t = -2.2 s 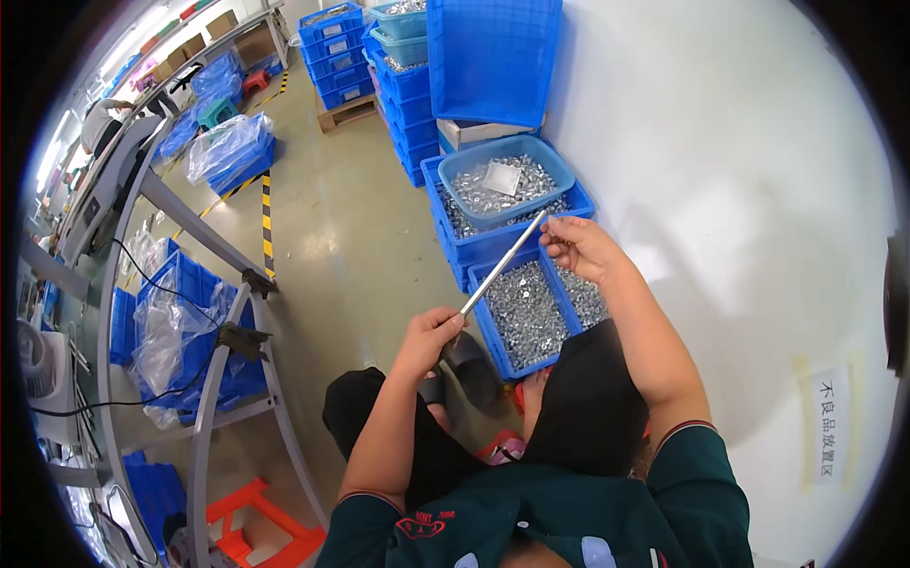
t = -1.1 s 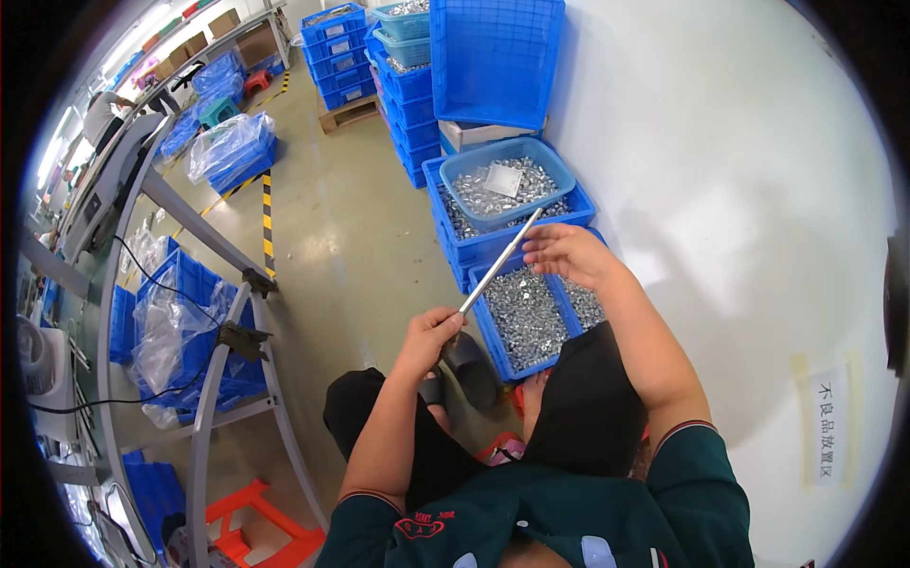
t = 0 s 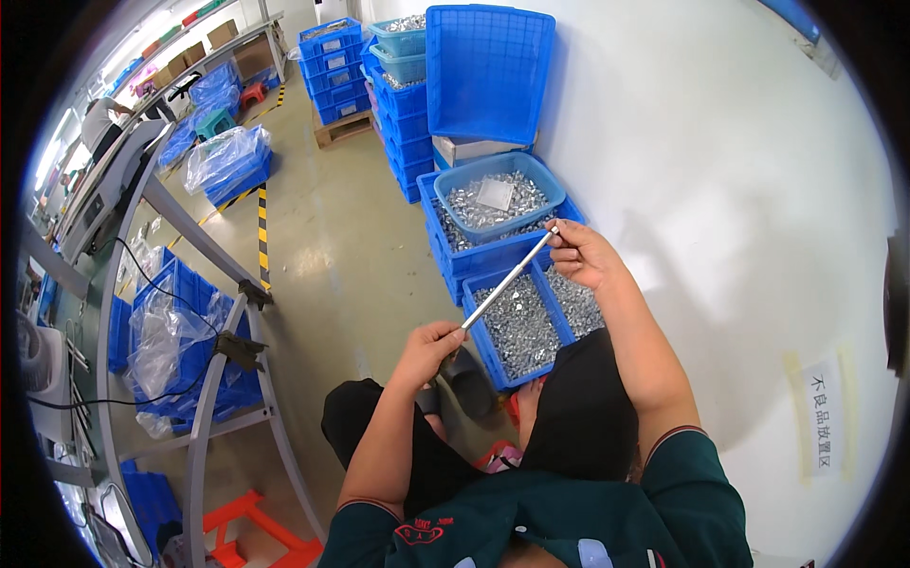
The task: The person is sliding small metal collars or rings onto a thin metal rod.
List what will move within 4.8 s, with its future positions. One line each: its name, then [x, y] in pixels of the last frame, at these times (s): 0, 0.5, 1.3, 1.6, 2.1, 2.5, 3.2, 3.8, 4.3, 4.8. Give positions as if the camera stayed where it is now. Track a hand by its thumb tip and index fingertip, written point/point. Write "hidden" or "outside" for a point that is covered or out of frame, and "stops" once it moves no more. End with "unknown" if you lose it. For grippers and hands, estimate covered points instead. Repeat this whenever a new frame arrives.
handful of small metal collars: hidden hidden hidden hidden hidden [524, 327] [524, 320] [565, 261] [582, 256] [573, 261]
right hand: [559, 223]/[550, 227] [560, 227]/[548, 240] [529, 335]/[525, 320] [515, 362]/[510, 339] [503, 350]/[505, 345] [523, 304]/[515, 309] [523, 299]/[513, 306] [557, 243]/[546, 249] [569, 232]/[556, 236] [556, 240]/[543, 242]

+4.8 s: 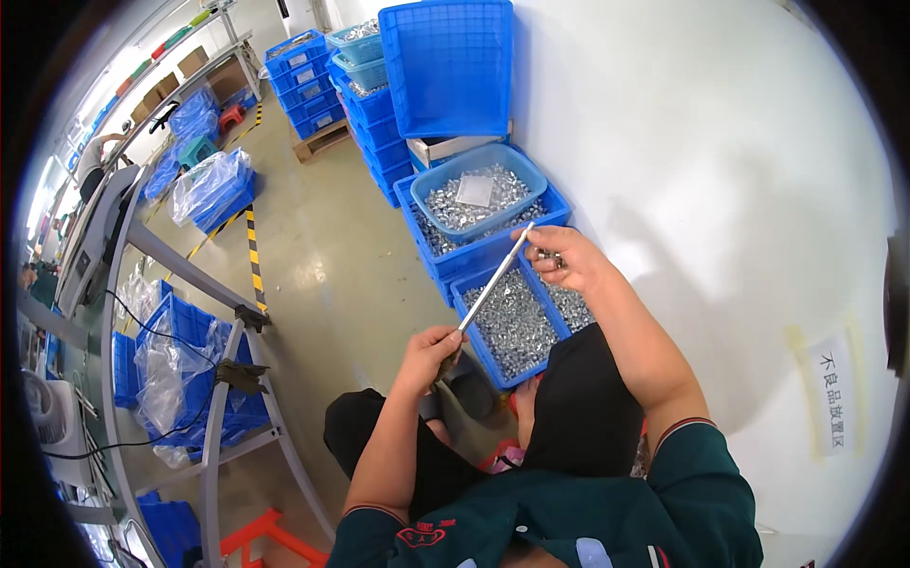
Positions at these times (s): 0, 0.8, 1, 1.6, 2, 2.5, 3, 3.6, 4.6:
thin metal rod: [495, 278] [492, 284] [493, 287] [480, 298] [487, 286] [487, 288] [486, 286] [487, 286] [479, 276]
left hand: [458, 335]/[465, 341] [451, 338]/[458, 343] [451, 339]/[457, 345] [436, 344]/[440, 347] [443, 338]/[450, 344] stops
right hand: [531, 237]/[518, 241] [542, 225]/[534, 234] [536, 226]/[530, 235] [521, 245]/[519, 252] [536, 217]/[515, 233] [529, 219]/[512, 242] [535, 226]/[527, 230] [526, 225]/[529, 232] [526, 231]/[519, 243]

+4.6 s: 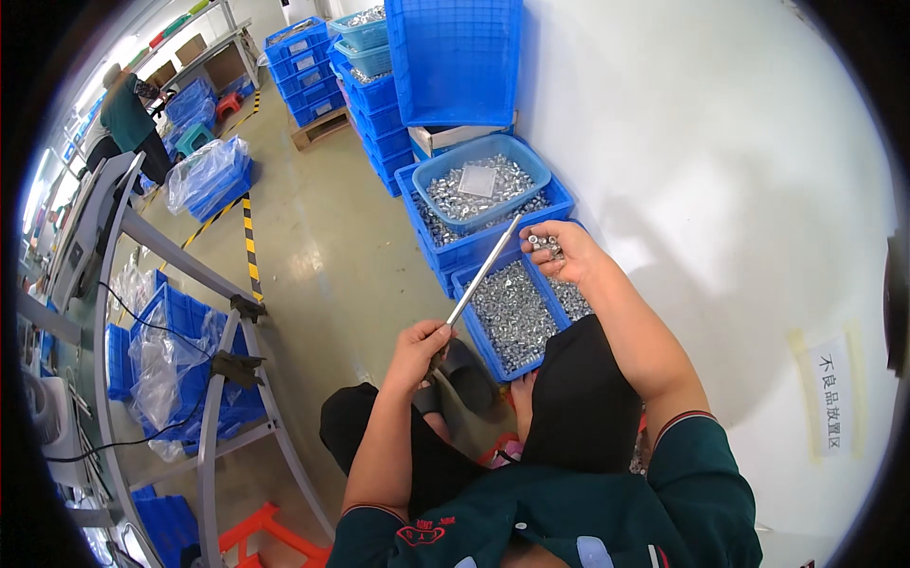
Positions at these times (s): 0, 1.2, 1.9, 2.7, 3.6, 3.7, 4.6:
thin metal rod: [485, 268] [490, 284] [490, 276] [488, 279] [476, 268] [480, 265] [545, 267]
handful of small metal collars: [545, 244] [547, 242] [547, 240] [554, 239] [538, 267] hidden hidden
left hand: [447, 328]/[454, 335] [450, 336]/[455, 342] [451, 334]/[458, 340] [447, 334]/[455, 341] [448, 322]/[454, 334] [456, 317]/[462, 328] [531, 307]/[532, 312]
right hand: [533, 223]/[526, 236] [525, 218]/[535, 228] [532, 213]/[527, 218] [539, 217]/[522, 228] [515, 254]/[509, 259] [510, 258]/[505, 262] [541, 305]/[532, 301]

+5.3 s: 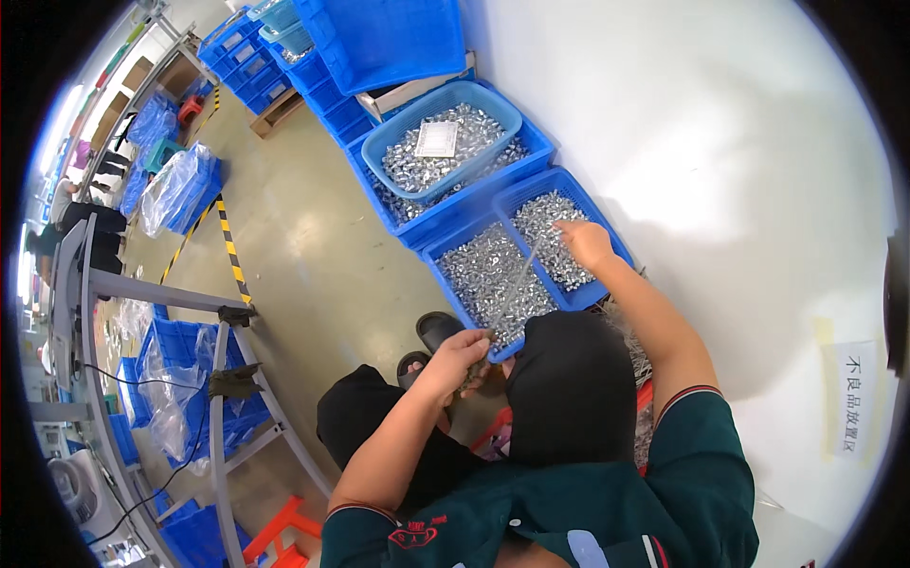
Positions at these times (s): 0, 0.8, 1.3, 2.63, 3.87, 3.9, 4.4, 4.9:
thin metal rod: [515, 287] [451, 258] [445, 273] [460, 255] [432, 257] [433, 254] [456, 266] [460, 272]
handful of small metal collars: hidden [529, 208] [515, 216] hidden [512, 204] [511, 203] [522, 206] [525, 206]
left hand: [487, 339]/[496, 336] [418, 343]/[435, 333] [412, 352]/[429, 350] [442, 335]/[453, 331] [406, 339]/[417, 341] [406, 338]/[417, 340] [422, 342]/[433, 345] [420, 349]/[429, 348]
right hand: [564, 235]/[556, 224] [495, 182]/[498, 188] [485, 185]/[493, 191] [482, 168]/[477, 169] [489, 178]/[477, 191] [491, 177]/[480, 189] [498, 175]/[488, 187] [489, 203]/[491, 209]

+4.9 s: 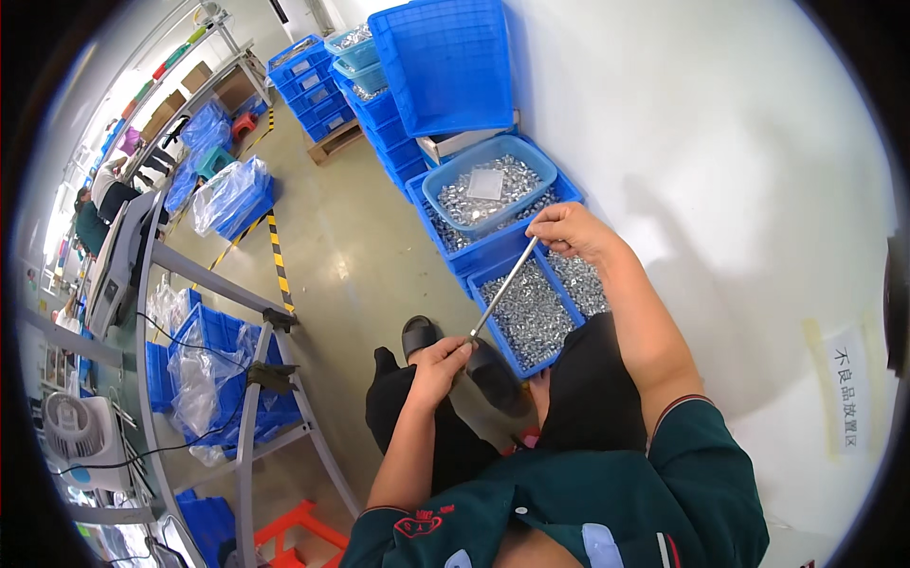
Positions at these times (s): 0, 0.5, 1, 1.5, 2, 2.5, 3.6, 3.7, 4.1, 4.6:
thin metal rod: [505, 287] [493, 265] [499, 271] [502, 275] [467, 279] [491, 273] [493, 257] [494, 257] [500, 270] [499, 279]
handful of small metal collars: [558, 236] [561, 235] [558, 227] [557, 237] hidden hidden [540, 248] [541, 245] [551, 239] [548, 240]
left hand: [467, 347]/[474, 348] [468, 333]/[476, 334] [469, 336]/[477, 337] [467, 340]/[475, 340] [447, 337]/[455, 336] [466, 337]/[476, 339] [472, 326]/[481, 328] [471, 326]/[482, 328] [472, 335]/[481, 337] [472, 340]/[478, 338]
right hand: [532, 232]/[533, 237] [540, 207]/[539, 221] [542, 200]/[535, 211] [533, 209]/[538, 215] [489, 217]/[493, 218] [520, 208]/[517, 212] [530, 233]/[521, 246] [529, 229]/[521, 239] [535, 212]/[527, 221] [527, 217]/[520, 222]

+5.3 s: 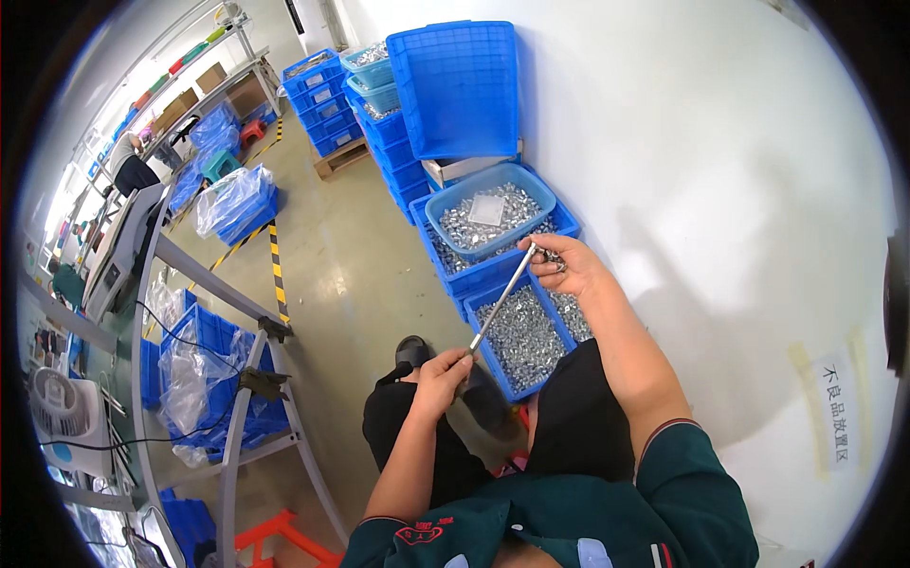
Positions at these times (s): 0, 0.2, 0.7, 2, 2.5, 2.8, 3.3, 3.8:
thin metal rod: [502, 298] [503, 297] [506, 300] [500, 294] [503, 298] [502, 295] [505, 292] [490, 276]
right hand: [537, 235]/[523, 245] [539, 235]/[525, 245] [542, 240]/[529, 250] [539, 234]/[529, 239] [537, 241]/[531, 247] [537, 234]/[528, 242] [535, 233]/[526, 240] [500, 292]/[498, 293]

